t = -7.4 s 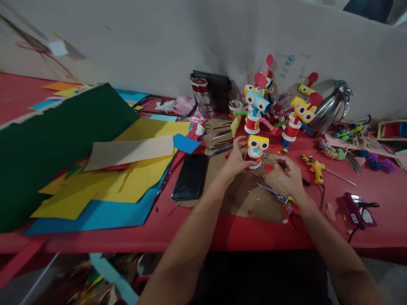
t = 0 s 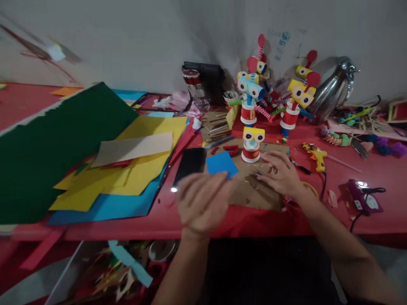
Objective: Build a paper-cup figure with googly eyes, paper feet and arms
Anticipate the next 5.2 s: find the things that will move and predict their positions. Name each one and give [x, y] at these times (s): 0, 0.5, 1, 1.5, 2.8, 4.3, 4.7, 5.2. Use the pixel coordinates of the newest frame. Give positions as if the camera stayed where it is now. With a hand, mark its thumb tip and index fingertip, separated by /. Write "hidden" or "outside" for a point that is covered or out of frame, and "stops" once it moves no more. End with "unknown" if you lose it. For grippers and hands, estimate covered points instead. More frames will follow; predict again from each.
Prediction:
small blue paper piece: [222, 165] [263, 214] [258, 216] [256, 216] [256, 202] [257, 197] [246, 195] [244, 194]
left hand: [222, 185]/[232, 185] [250, 200]/[244, 184] [256, 208]/[256, 201] [250, 212]/[257, 207] [253, 208]/[249, 206] [252, 202]/[248, 202] [250, 219]/[250, 211] [245, 209]/[244, 194]
right hand: [259, 174]/[254, 162] [276, 220]/[262, 219] [259, 211]/[267, 222] [260, 204]/[266, 214] [264, 206]/[264, 214] [262, 199]/[260, 202] [262, 207]/[255, 212] [263, 203]/[250, 207]

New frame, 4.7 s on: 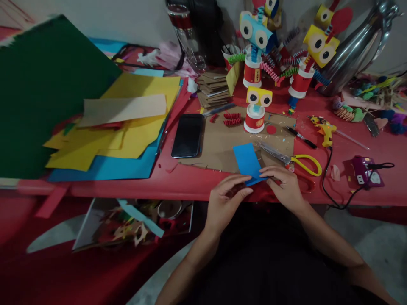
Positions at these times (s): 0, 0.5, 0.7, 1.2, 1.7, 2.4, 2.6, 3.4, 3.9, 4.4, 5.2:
black pen: [301, 137] [301, 137] [301, 137] [296, 133] [304, 122] [262, 144] [257, 145] [255, 151] [257, 151] [257, 151] [261, 151]
left hand: [251, 186]/[252, 178] [247, 178]/[246, 164] [249, 179]/[244, 163] [247, 177]/[241, 157] [246, 174]/[240, 155] [247, 174]/[241, 155] [247, 174]/[241, 155] [245, 175]/[239, 155] [245, 174]/[239, 154] [244, 174]/[240, 154] [240, 173]/[240, 154]
right hand: [264, 176]/[256, 180] [264, 173]/[252, 177] [265, 180]/[251, 178] [306, 144]/[301, 141] [310, 138]/[300, 133] [254, 138]/[253, 141] [242, 142]/[244, 145] [238, 146]/[236, 146] stops

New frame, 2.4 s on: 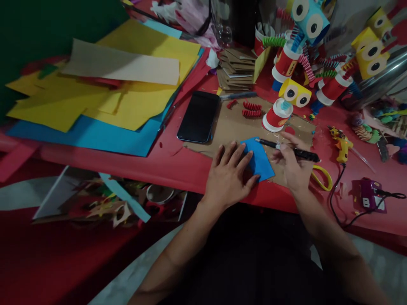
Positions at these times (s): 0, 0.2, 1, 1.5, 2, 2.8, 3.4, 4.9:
small blue paper piece: [258, 159] [258, 159] [258, 159] [258, 159] [258, 159] [256, 159] [248, 149] [248, 149]
black pen: [288, 150] [279, 149] [274, 153] [275, 154] [275, 154] [281, 156] [287, 158] [281, 158]
left hand: [257, 175]/[254, 153] [257, 175]/[254, 153] [255, 175]/[252, 152] [255, 175]/[253, 152] [254, 175]/[253, 152] [250, 172]/[253, 152] [244, 160]/[248, 142] [242, 160]/[247, 146]
right hand: [280, 141]/[275, 143] [263, 141]/[261, 144] [256, 144]/[252, 143] stops

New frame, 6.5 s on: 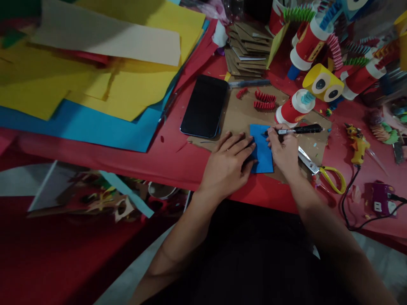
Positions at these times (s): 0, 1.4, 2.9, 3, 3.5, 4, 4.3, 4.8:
black pen: [293, 130] [293, 132] [294, 142] [292, 141] [295, 148] [296, 149] [295, 151] [321, 163]
right hand: [267, 125]/[267, 134] [267, 135]/[267, 141] [268, 146]/[267, 152] [267, 148]/[267, 154] [269, 151]/[267, 157] [268, 155]/[267, 161] [267, 158]/[267, 164] [292, 168]/[291, 175]

